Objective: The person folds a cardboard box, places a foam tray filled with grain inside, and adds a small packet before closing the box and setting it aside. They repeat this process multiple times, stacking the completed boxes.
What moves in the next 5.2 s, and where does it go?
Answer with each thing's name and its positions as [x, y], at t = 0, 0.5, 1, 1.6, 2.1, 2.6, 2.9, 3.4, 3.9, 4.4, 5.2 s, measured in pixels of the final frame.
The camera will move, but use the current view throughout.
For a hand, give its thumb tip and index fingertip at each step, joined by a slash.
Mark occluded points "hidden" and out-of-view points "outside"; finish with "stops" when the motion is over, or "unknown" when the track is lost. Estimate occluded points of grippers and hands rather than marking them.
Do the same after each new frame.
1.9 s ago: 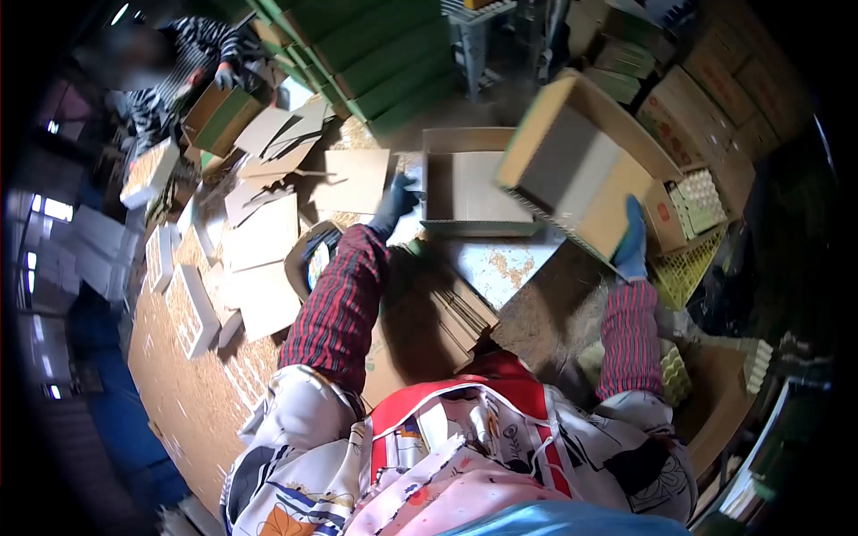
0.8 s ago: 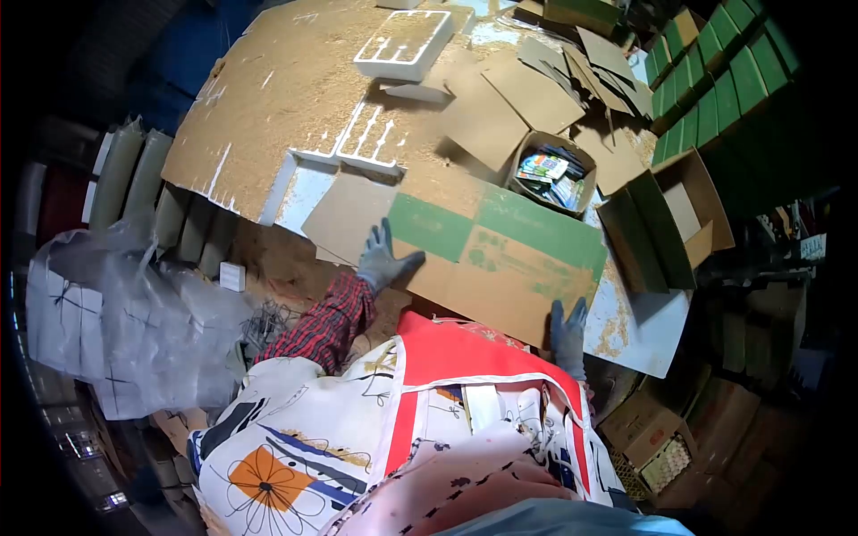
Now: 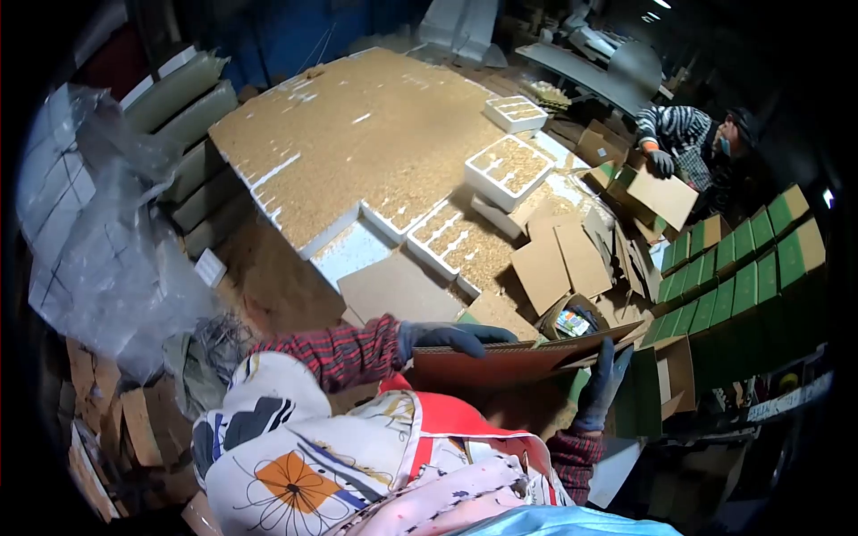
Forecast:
green and brown cardboard box: [526, 364] [533, 371] [534, 341] [513, 368] [502, 369] [544, 397] [534, 392] [497, 361] [497, 361] [500, 360] [512, 347]
white foam tray of grain: [298, 212] [298, 212] [298, 212] [298, 212] [335, 217] [497, 320] [530, 321] [505, 361] [488, 354] [488, 354] hidden
small printed packet: hidden hidden hidden hidden hidden hidden hidden [573, 319] [612, 318] [497, 359] hidden
flat cardboard sheet: [395, 288] [395, 288] [395, 288] [395, 288] [395, 288] [395, 288] [395, 288] [395, 288] [402, 299] [458, 213] [495, 361]
left hand: [481, 359]/[515, 349] [541, 400]/[567, 389] [459, 353]/[504, 323] [292, 220]/[271, 233] [304, 238]/[322, 236] [410, 314]/[438, 293] [494, 303]/[494, 282] [461, 354]/[451, 325] [393, 323]/[369, 281] [419, 223]/[425, 219] [472, 367]/[505, 360]
right hand: [605, 346]/[627, 337] [594, 424]/[600, 380] [606, 400]/[601, 375] [559, 354]/[563, 356] [561, 343]/[574, 347] [577, 336]/[559, 332] [583, 343]/[560, 335] [579, 318]/[595, 324] [613, 326]/[617, 317] [568, 375]/[595, 357] [561, 368]/[580, 352]

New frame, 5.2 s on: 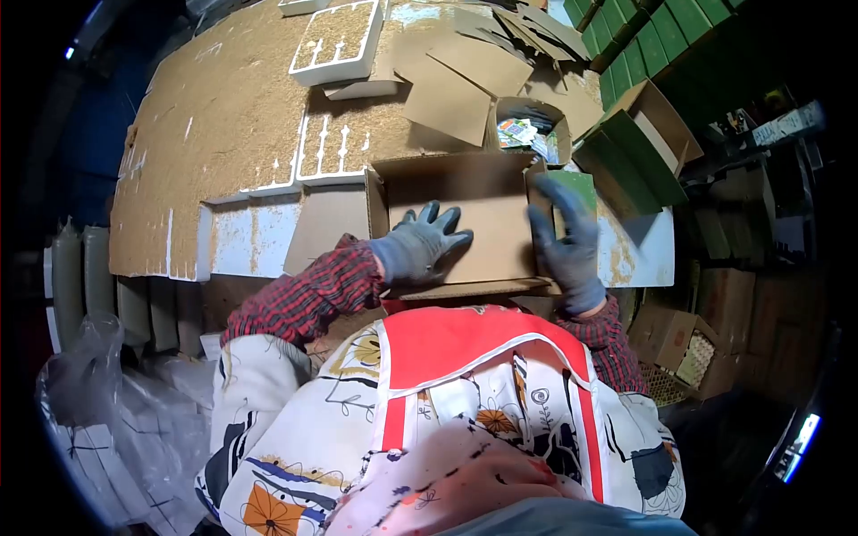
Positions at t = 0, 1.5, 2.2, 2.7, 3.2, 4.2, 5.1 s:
green and brown cardboard box: [459, 225] [675, 143] stops
green and brown cardboard box: [576, 201] [576, 201] [514, 229] [529, 224] [515, 238] [434, 190] [470, 228]
flat cardboard sheet: [463, 234] [668, 133] hidden hidden hidden hidden hidden
left hand: [442, 263]/[469, 230] [612, 119]/[610, 117] [462, 223]/[421, 186] [462, 314]/[493, 258] [459, 216]/[453, 163] [342, 120]/[390, 119] [268, 173]/[250, 197]
right hand: [531, 211]/[541, 179] [688, 186]/[682, 181] [598, 260]/[599, 248] [682, 191]/[649, 176] [625, 202]/[621, 169] [649, 200]/[585, 157] [524, 202]/[536, 182]

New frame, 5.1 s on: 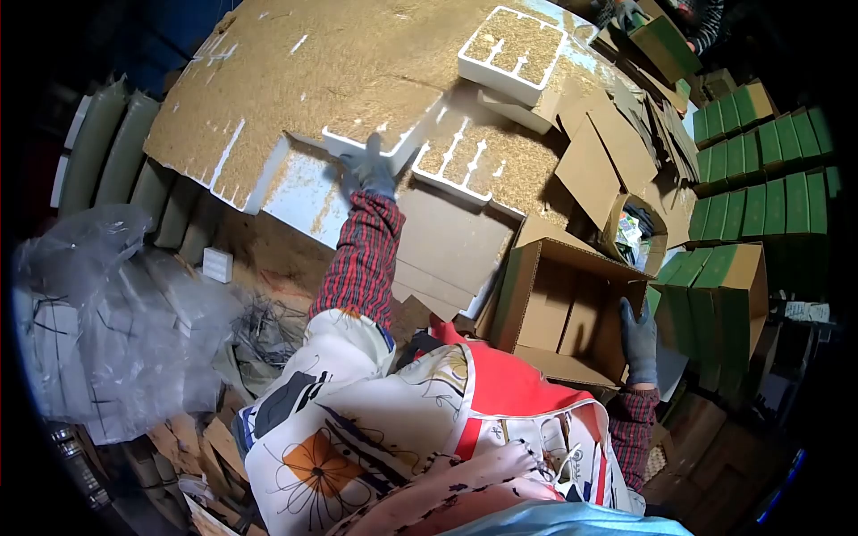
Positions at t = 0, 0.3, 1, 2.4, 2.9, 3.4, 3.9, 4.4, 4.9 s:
green and brown cardboard box: [570, 308] [574, 312] [626, 350] [568, 308] [579, 315] [577, 322] [600, 322] [665, 332] [763, 329]
white foam tray of grain: [382, 110] [405, 165] [614, 318] [561, 310] [561, 310] [561, 310] hidden hidden hidden
flat cardboard sheet: [449, 241] [449, 241] hidden [454, 251] [464, 206] [574, 330] [589, 322] [656, 329] [759, 320]
left hand: [383, 144]/[346, 155] [353, 206]/[353, 183] [601, 322]/[584, 266] [448, 249]/[426, 195] [428, 180]/[424, 169] [512, 330]/[520, 327] [554, 269]/[561, 245] [637, 290]/[633, 267] [714, 308]/[725, 280]
right hand: [622, 309]/[635, 294] [646, 302]/[629, 289] [655, 307]/[636, 291] [621, 334]/[656, 308] [628, 333]/[663, 311] [584, 359]/[589, 337] [660, 325]/[669, 308] [695, 367]/[705, 346] [768, 377]/[769, 367]

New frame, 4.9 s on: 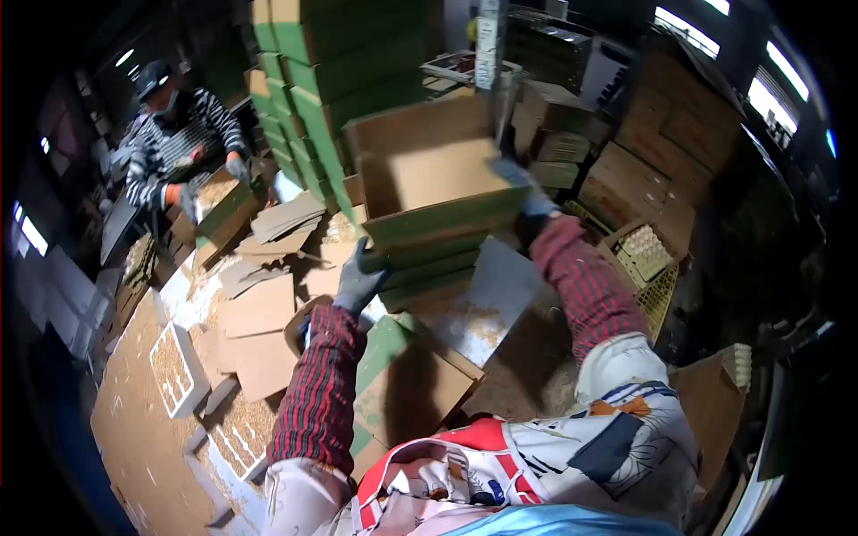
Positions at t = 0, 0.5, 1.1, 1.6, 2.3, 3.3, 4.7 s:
green and brown cardboard box: [436, 174] [405, 190] stops
green and brown cardboard box: [402, 389] [402, 389] [354, 417] [333, 442] [353, 404] [368, 413] [382, 405]
white foam tray of grain: [241, 435] [241, 435] [241, 435] [241, 435] [241, 435] [240, 437] [312, 452]
flat cardboard sheet: [436, 172] [405, 179] hidden hidden hidden hidden hidden
left hand: [386, 268]/[365, 242] [348, 447]/[332, 433] [346, 500]/[336, 474] [292, 487]/[277, 454] [355, 413]/[361, 405] [235, 459]/[251, 452] [273, 486]/[285, 480]
right hand: [493, 162]/[485, 158] [464, 315]/[469, 297] [419, 316]/[410, 313] [347, 374]/[344, 338] [392, 388]/[383, 350] [354, 382]/[361, 357] [328, 383]/[330, 389]

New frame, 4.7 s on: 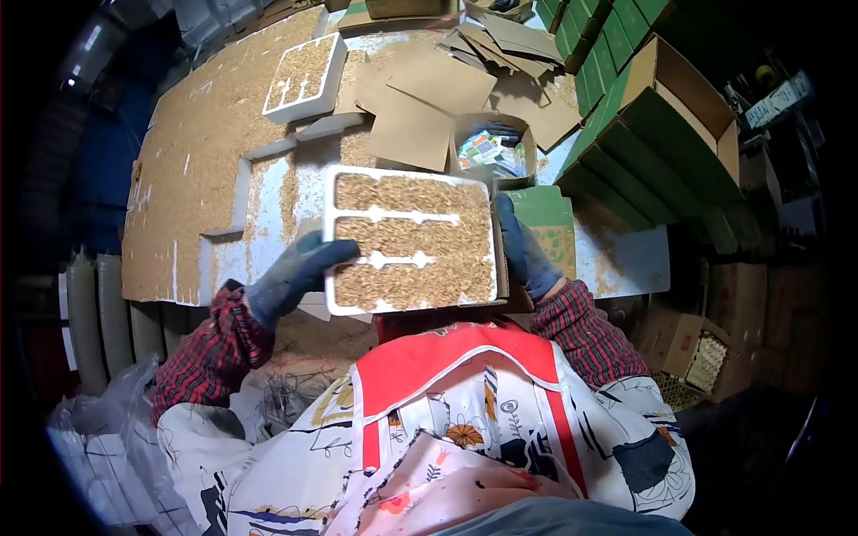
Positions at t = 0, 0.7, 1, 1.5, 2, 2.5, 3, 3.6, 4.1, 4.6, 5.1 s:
green and brown cardboard box: [501, 255] [441, 255] [441, 255] [423, 260] [368, 305] [368, 305] [429, 254] [761, 180] [704, 92] [686, 91] [686, 91]
green and brown cardboard box: [543, 230] [543, 230] [543, 230] [543, 230] [543, 230] [543, 230] [543, 230] [543, 230] [543, 230] [415, 256] [322, 250]
white foam tray of grain: [409, 241] [435, 260] [435, 260] [435, 260] hidden hidden hidden hidden hidden hidden hidden
small printed packet: hidden [492, 134] [470, 228] [447, 267] hidden hidden hidden hidden hidden hidden hidden
flat cardboard sheet: [308, 268] [308, 268] [319, 251] [315, 251] [427, 250] [431, 260] [408, 266] [718, 118] hidden hidden hidden
left hand: [350, 248]/[361, 249] [335, 282]/[307, 258] [350, 312]/[331, 264] [365, 276]/[346, 244] [356, 275]/[372, 271] [391, 288]/[407, 251] [341, 243]/[349, 231] [596, 132]/[584, 79] [564, 185]/[553, 136] [370, 278]/[340, 261] [329, 319]/[347, 271]
right hand: [503, 196]/[484, 201] [510, 132]/[509, 125] [477, 233]/[454, 207] [483, 254]/[503, 212] [505, 247]/[528, 192] [442, 289]/[451, 263] [472, 244]/[496, 222] [773, 248]/[777, 227] [739, 180]/[730, 165] [516, 256]/[533, 248] [557, 216]/[544, 202]

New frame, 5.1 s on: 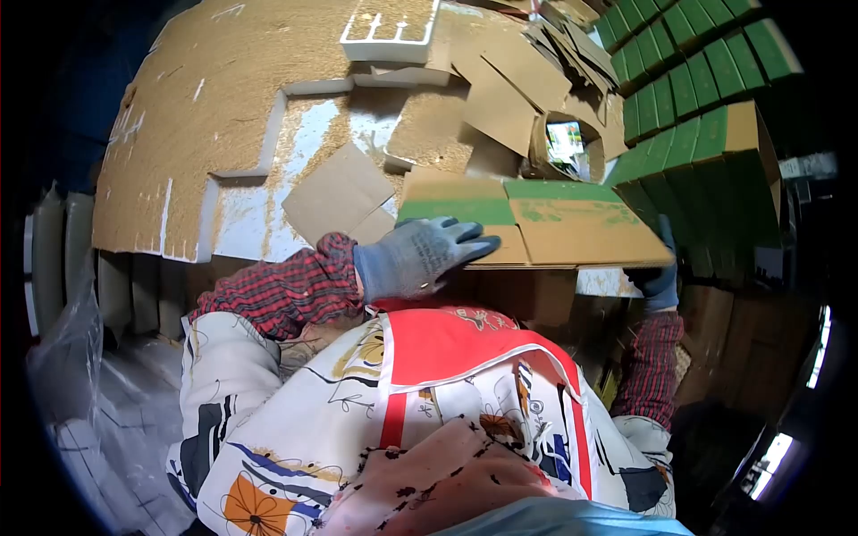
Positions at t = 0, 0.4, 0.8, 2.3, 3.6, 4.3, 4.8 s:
green and brown cardboard box: [534, 225] [516, 273] [518, 262] [491, 237] [569, 257] [569, 257] [487, 238]
white foam tray of grain: [244, 131] [244, 131] [244, 131] [235, 132] [504, 242] [476, 244] [476, 244]
small printed packet: hidden hidden hidden hidden [570, 150] [612, 128] [432, 236]
left hand: [460, 297]/[487, 246] [493, 255]/[508, 228] [545, 287]/[571, 258] [231, 153]/[244, 166] [471, 256]/[439, 214] [371, 270]/[358, 219] [358, 223]/[333, 177]
right hand: [652, 230]/[637, 215] [603, 204]/[629, 183] [587, 266]/[576, 228] [552, 213]/[535, 192] [572, 157]/[563, 158] [604, 155]/[607, 140] [533, 248]/[561, 208]

